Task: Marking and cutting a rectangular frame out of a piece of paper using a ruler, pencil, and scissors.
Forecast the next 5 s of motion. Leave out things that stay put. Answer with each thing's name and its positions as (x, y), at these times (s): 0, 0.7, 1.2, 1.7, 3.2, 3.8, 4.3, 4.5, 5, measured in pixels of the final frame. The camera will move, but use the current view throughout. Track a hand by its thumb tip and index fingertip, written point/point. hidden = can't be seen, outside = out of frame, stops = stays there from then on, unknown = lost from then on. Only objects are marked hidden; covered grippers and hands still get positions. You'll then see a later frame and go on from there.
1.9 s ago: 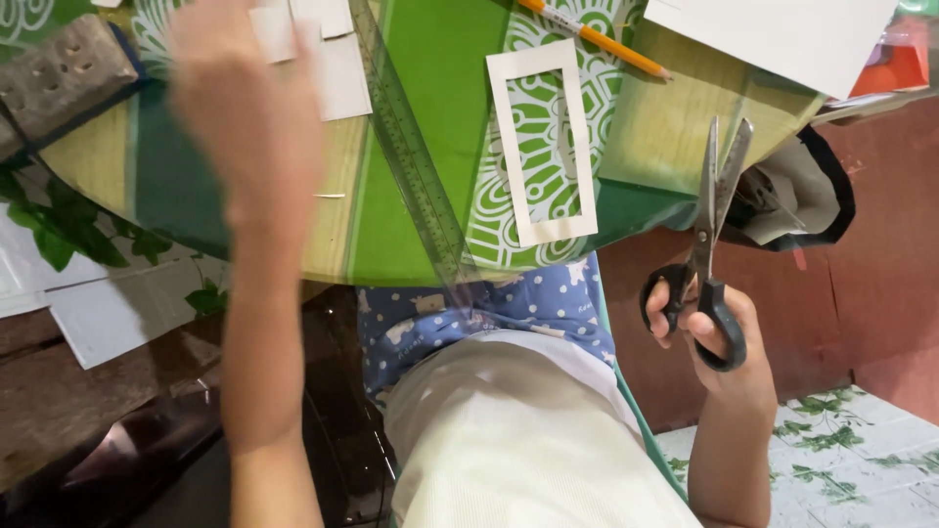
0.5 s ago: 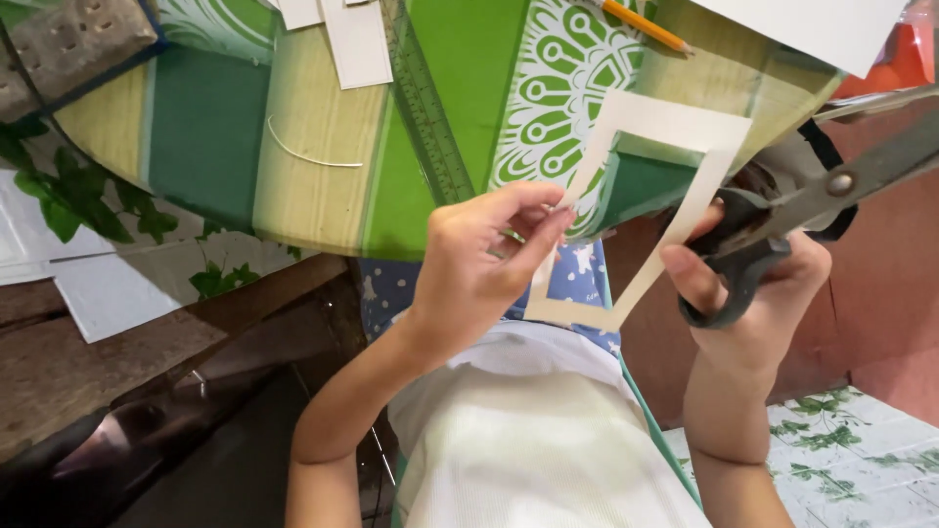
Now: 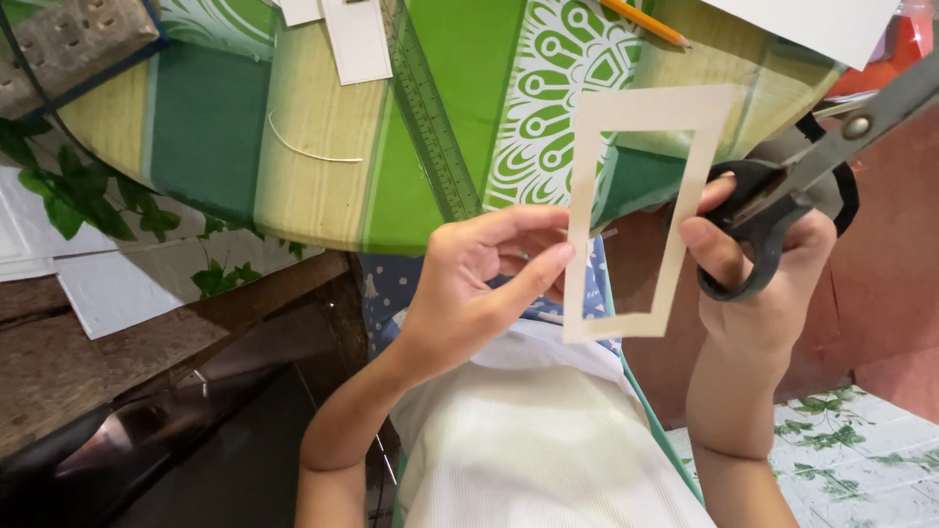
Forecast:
white rectangular paper frame: (640, 214) (638, 180) (620, 218) (648, 196) (616, 228) (526, 302) (563, 225) (551, 232) (549, 214)
black-handled scissors: (848, 135) (601, 324) (597, 302) (609, 336) (601, 272) (706, 257) (754, 220) (728, 220) (784, 247)
left hand: (572, 257)/(582, 225) (565, 247)/(560, 224) (562, 279)/(553, 261) (575, 271)/(571, 252) (572, 263)/(576, 239) (583, 282)/(587, 294) (525, 190)/(546, 161) (550, 167)/(571, 177) (546, 142)/(572, 153)
right hand: (689, 218)/(704, 209) (577, 380)/(567, 346) (579, 375)/(572, 349) (590, 403)/(577, 333) (584, 333)/(584, 328) (602, 327)/(611, 295) (623, 267)/(623, 294) (623, 284)/(614, 277) (662, 302)/(664, 258)

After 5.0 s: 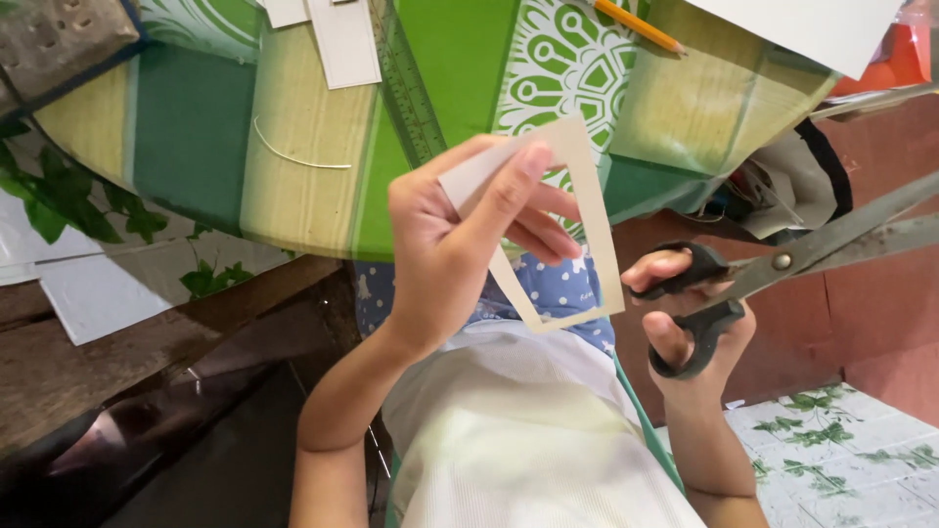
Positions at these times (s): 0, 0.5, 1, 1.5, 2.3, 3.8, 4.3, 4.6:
white rectangular paper frame: (540, 230) (541, 237) (573, 287) (607, 329) (615, 119) (669, 148) stops
black-handled scissors: (779, 263) (780, 261) (755, 222) (806, 232) (651, 288) (605, 329) (605, 325) (605, 320)
left hand: (535, 164)/(562, 171) (523, 183)/(554, 190) (554, 272)/(567, 272) (571, 293)/(576, 302) (532, 235)/(532, 201) (586, 259)/(585, 210) stops
right hand: (655, 317)/(657, 270) (634, 300)/(654, 283) (649, 304)/(660, 277) (705, 310)/(753, 321) (634, 357)/(617, 324) (592, 397)/(581, 360) (587, 390)/(575, 353) (585, 382)/(578, 357)

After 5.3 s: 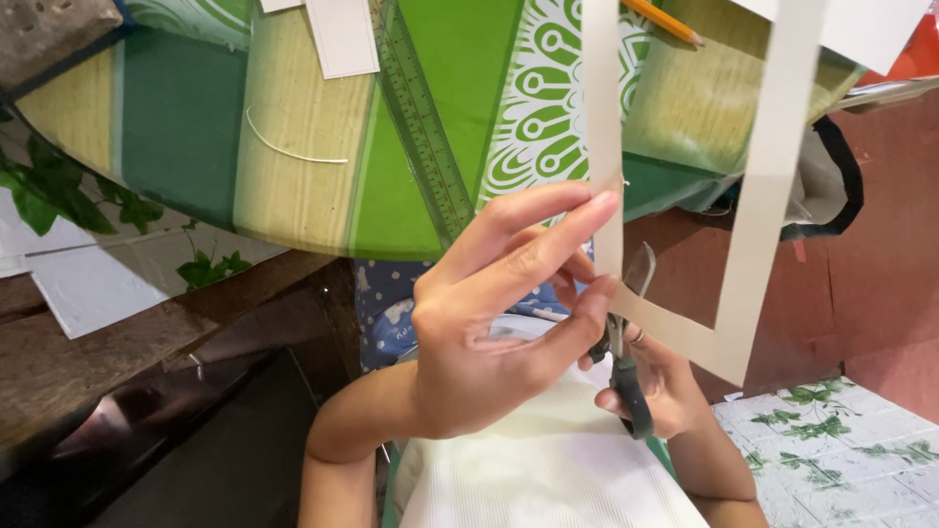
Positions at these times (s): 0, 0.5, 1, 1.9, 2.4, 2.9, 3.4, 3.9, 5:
white rectangular paper frame: (687, 154) (692, 155) (702, 154) (684, 149) (705, 164) (708, 161) (707, 155) (702, 157) (714, 160)
black-handled scissors: (619, 333) (618, 326) (620, 323) (610, 333) (617, 344) (615, 337) (622, 332) (618, 329) (629, 314)
left hand: (600, 271)/(606, 215) (603, 265)/(608, 219) (608, 263)/(613, 215) (596, 251)/(602, 195) (596, 251)/(593, 217) (600, 250)/(598, 216) (608, 252)/(609, 216) (596, 251)/(600, 219) (610, 261)/(616, 226)
right hand: (603, 401)/(588, 351) (599, 394)/(592, 343) (599, 390)/(591, 349) (590, 393)/(591, 359) (593, 403)/(592, 350) (593, 395)/(587, 359) (600, 390)/(597, 364) (595, 388)/(597, 367) (601, 377)/(602, 359)

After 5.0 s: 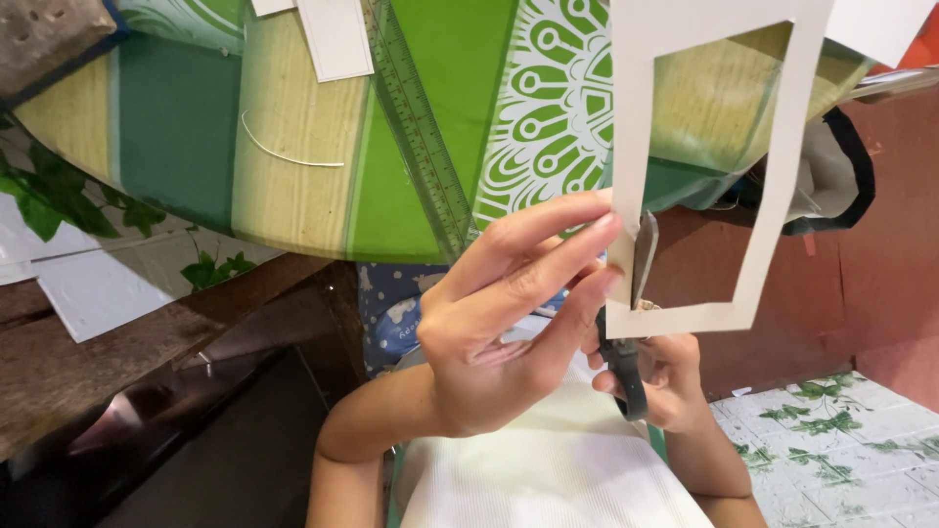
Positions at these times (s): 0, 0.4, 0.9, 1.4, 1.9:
white rectangular paper frame: (707, 169) (713, 157) (726, 137) (637, 132) (583, 151)
black-handled scissors: (628, 317) (627, 308) (635, 297) (697, 229) (800, 224)
left hand: (603, 270)/(606, 237) (605, 257)/(610, 224) (626, 238)/(627, 196) (572, 232)/(559, 173) (562, 263)/(475, 138)
right hand: (599, 382)/(601, 362) (600, 370)/(603, 355) (604, 357)/(595, 339) (654, 313)/(637, 302) (630, 274)/(638, 274)

